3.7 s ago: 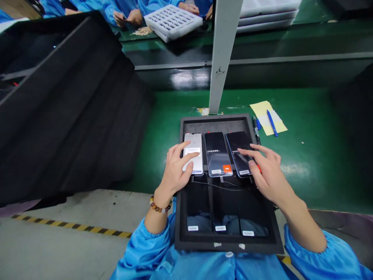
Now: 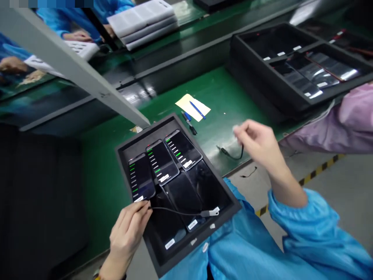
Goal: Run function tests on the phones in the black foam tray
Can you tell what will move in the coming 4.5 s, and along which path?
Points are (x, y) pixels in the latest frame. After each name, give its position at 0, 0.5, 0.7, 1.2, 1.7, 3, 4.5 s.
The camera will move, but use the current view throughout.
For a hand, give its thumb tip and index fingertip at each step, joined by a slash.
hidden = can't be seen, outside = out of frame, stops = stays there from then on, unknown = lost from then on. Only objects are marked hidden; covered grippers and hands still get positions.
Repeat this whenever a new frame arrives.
black foam tray: (172, 189) (172, 189) (172, 189) (172, 189) (172, 189) hidden (177, 175)
short black adapter cable: (249, 173) (249, 173) (249, 173) hidden hidden (254, 167) (205, 107)
short black adapter cable: (235, 157) (216, 114) stops
short black adapter cable: (181, 212) (178, 216) (164, 210) (215, 132) (211, 116) stops
left hand: (149, 206)/(150, 206) (149, 205)/(148, 211) (153, 204)/(152, 211) (169, 183)/(166, 180) (254, 176)/(258, 157) (254, 153)/(274, 135) (156, 192)/(119, 183)
right hand: (233, 128)/(241, 140) (212, 155)/(212, 156) (175, 224)/(177, 223) (210, 114)/(212, 129) (296, 143)/(277, 141) (254, 166)/(254, 167) (192, 160)/(183, 136)

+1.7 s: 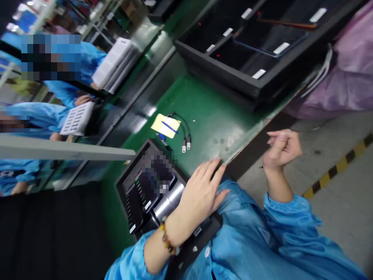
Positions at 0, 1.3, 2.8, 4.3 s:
black foam tray: (166, 204) hidden (164, 198) (161, 196)
black smartphone: (136, 208) hidden (136, 206) (129, 198)
black smartphone: (162, 173) hidden (157, 169) (149, 165)
short black adapter cable: hidden (265, 156) (180, 118) (180, 118)
left hand: (227, 188)/(226, 165) (236, 153)/(249, 128) (148, 219)/(117, 218) (134, 209)/(117, 206)
right hand: (275, 130)/(259, 130) (265, 154)/(267, 154) (169, 182)/(153, 163) (158, 178)/(146, 161)

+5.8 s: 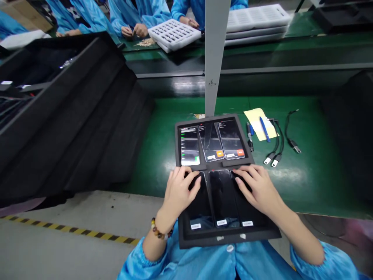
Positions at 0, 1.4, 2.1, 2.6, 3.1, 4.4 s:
black foam tray: (221, 175) (221, 175) (221, 175) (217, 175) (214, 169) (214, 169)
black smartphone: (197, 201) (192, 222) (191, 226) (189, 214) (192, 221) (183, 224)
black smartphone: (223, 198) (223, 198) (223, 198) (223, 198) (223, 198) (219, 211)
black smartphone: (248, 199) (260, 216) (251, 220) (247, 213) (246, 214) (244, 213)
left hand: (198, 177)/(199, 175) (209, 171)/(203, 186) (188, 184)/(186, 174) (180, 176)/(177, 165) (201, 210)/(202, 193) (213, 213)/(220, 207)
right hand: (239, 181)/(234, 173) (215, 168)/(226, 182) (227, 181)/(229, 173) (251, 179)/(248, 165) (241, 227)/(248, 203) (239, 216)/(258, 201)

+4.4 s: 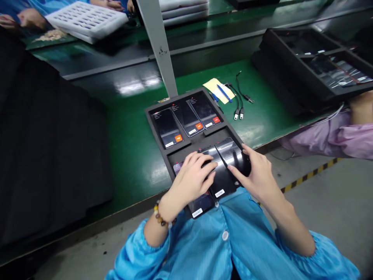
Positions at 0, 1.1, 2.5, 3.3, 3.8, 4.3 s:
blue plastic pry tool: (224, 93) (224, 93) (290, 175) (289, 179) (290, 178) (282, 191)
left hand: (214, 173)/(218, 166) (210, 182)/(225, 159) (155, 145)/(154, 144) stops
right hand: (233, 165)/(241, 145) (256, 158)/(250, 145) (260, 167)/(266, 171) (254, 175)/(270, 180) (255, 174)/(272, 178) (256, 184)/(260, 186)

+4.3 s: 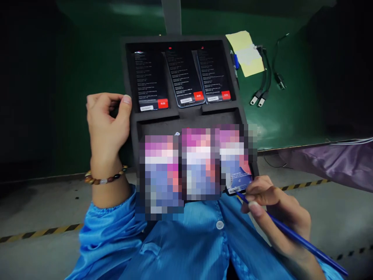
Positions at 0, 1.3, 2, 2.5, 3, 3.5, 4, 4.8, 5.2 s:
blue plastic pry tool: (288, 234) (252, 233) (205, 243) (208, 241) (250, 165) (274, 120) (274, 120) (265, 84) (248, 64)
left hand: (126, 103)/(127, 101) (129, 101)/(129, 104) (131, 103)/(129, 105) (131, 103)/(130, 106) (126, 131)/(130, 124) (164, 180)/(177, 167) (138, 137)/(131, 117) (140, 122)/(128, 110) (137, 121)/(129, 109)
right hand: (247, 202)/(253, 210) (217, 204)/(233, 223) (176, 213)/(181, 234) (177, 210)/(184, 232) unknown

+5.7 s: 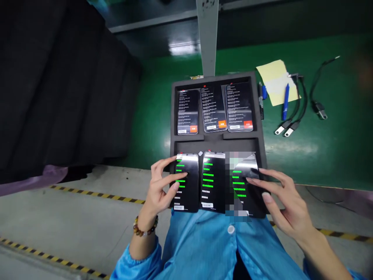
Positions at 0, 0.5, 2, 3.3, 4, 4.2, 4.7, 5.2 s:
left hand: (177, 180)/(186, 175) (174, 184)/(181, 174) (166, 212)/(179, 209) (175, 184)/(181, 169) (169, 228)/(176, 215) (169, 230)/(176, 218) (187, 229)/(198, 221) (186, 219)/(199, 206)
right hand: (263, 195)/(251, 180) (250, 198)/(236, 185) (250, 221)/(232, 204) (215, 180)/(201, 167) (219, 222)/(201, 211) (220, 225)/(200, 214) (244, 233)/(224, 217) (243, 215)/(225, 200)

